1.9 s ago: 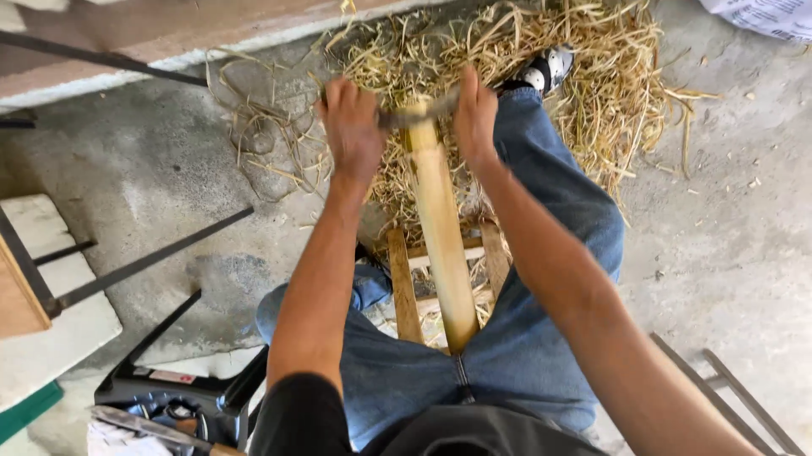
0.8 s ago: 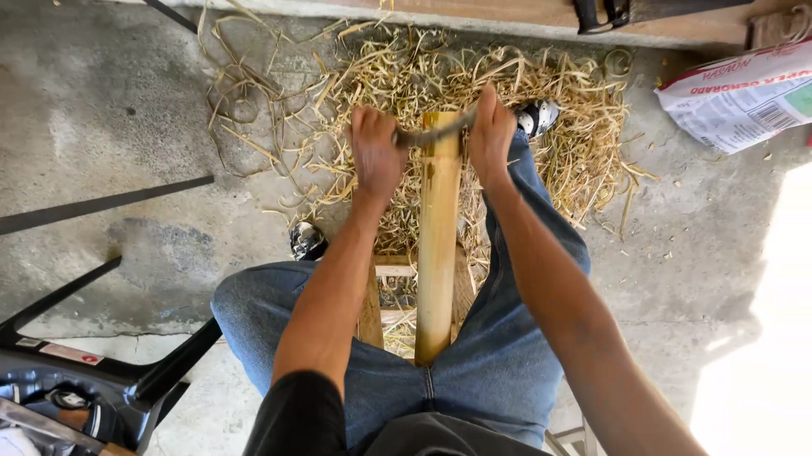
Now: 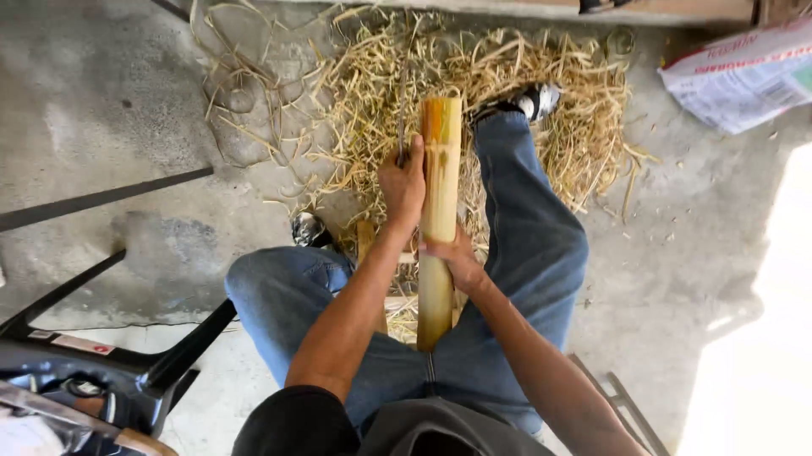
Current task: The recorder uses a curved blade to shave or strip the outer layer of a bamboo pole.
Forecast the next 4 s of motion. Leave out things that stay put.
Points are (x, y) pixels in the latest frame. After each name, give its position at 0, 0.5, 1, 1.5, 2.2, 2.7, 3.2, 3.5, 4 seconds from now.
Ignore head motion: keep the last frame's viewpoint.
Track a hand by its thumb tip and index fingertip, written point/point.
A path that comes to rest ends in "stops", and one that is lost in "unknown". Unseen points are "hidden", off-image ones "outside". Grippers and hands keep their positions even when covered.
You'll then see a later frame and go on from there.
curved blade: (402, 124) (434, 256) (438, 188) (435, 176) (438, 201) (438, 179) (439, 143) (437, 195) (437, 222)
left hand: (419, 153)/(422, 175) (407, 248)/(407, 239) (408, 181)/(409, 173) (402, 165)/(405, 162) (405, 190)/(410, 174) (406, 157)/(407, 156) (403, 143)/(407, 131) (408, 192)/(403, 185) (411, 203)/(402, 201)
right hand: (426, 260)/(428, 237) (482, 224)/(466, 251) (487, 158)/(474, 188) (486, 145)/(471, 174) (487, 166)/(473, 195) (492, 145)/(477, 174) (489, 115)/(476, 141) (489, 166)/(476, 192) (486, 179)/(479, 207)

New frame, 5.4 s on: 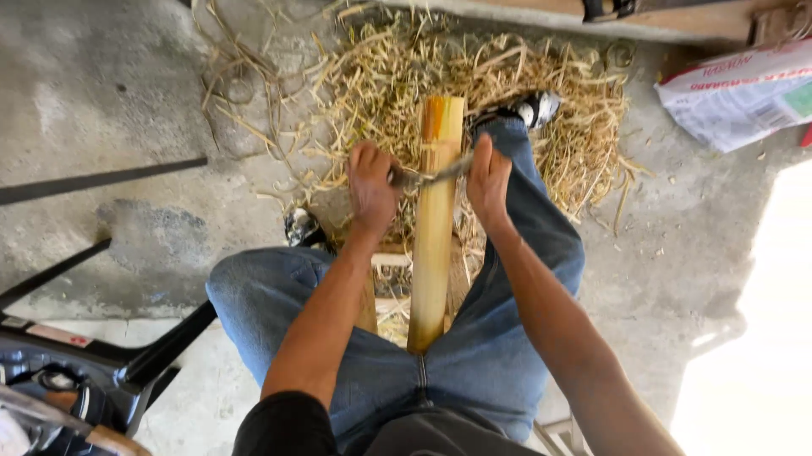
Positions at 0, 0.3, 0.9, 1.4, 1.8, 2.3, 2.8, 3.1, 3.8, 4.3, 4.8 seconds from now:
bamboo pole: (434, 224) (434, 224) (434, 224) (434, 224) (434, 224) (434, 224) (434, 224) (434, 224) (434, 224) (462, 227) (460, 250)
curved blade: (430, 177) (432, 118) (439, 110) (444, 93) (442, 174) (445, 195) (444, 190) (450, 92) (364, 134) (325, 249) (331, 271)
left hand: (401, 171)/(394, 169) (404, 121)/(400, 115) (404, 114)/(399, 114) (408, 96)/(405, 96) (414, 161)/(408, 158) (416, 167)/(412, 164) (421, 167)/(416, 164) (414, 102)/(412, 103) (382, 129)/(373, 137) (302, 288)/(292, 291) (305, 296)/(290, 299)
right hand: (483, 139)/(473, 170) (491, 66)/(480, 102) (492, 63)/(478, 100) (501, 64)/(488, 99) (499, 147)/(481, 177) (501, 155)/(481, 179) (497, 145)/(482, 171) (505, 61)/(487, 92) (497, 125)/(494, 131) (434, 250)/(471, 235) (442, 270)/(444, 234)

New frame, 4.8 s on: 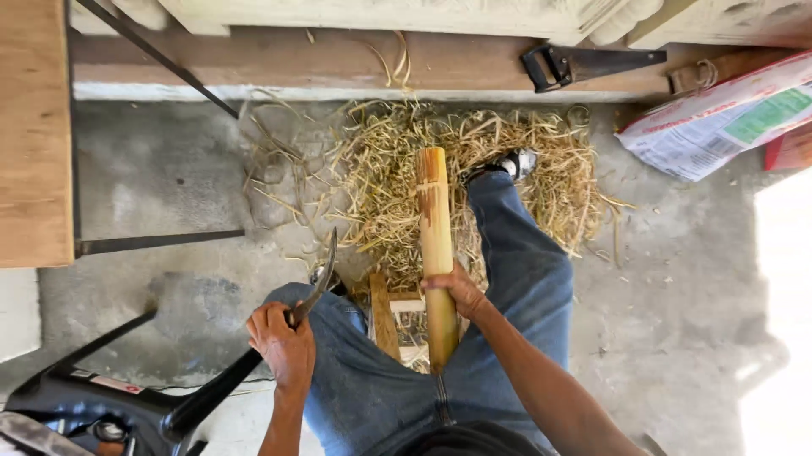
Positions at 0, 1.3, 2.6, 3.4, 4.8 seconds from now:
curved blade: (324, 279) (414, 216) (417, 245) (419, 198) (420, 200)
left hand: (300, 301)/(287, 304) (389, 210)/(381, 204) (383, 228)/(385, 218) (390, 194)/(388, 186) (397, 193)/(391, 186)
right hand: (423, 275)/(425, 248) (456, 179)/(451, 201) (462, 210)/(453, 232) (465, 176)/(452, 197) (464, 163)/(447, 185)

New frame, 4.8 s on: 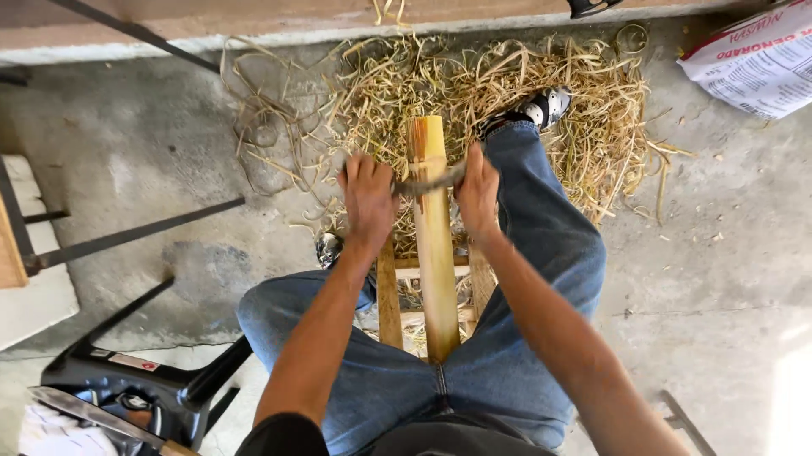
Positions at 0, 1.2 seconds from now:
left hand: (399, 179)/(390, 172) (402, 192)/(391, 190)

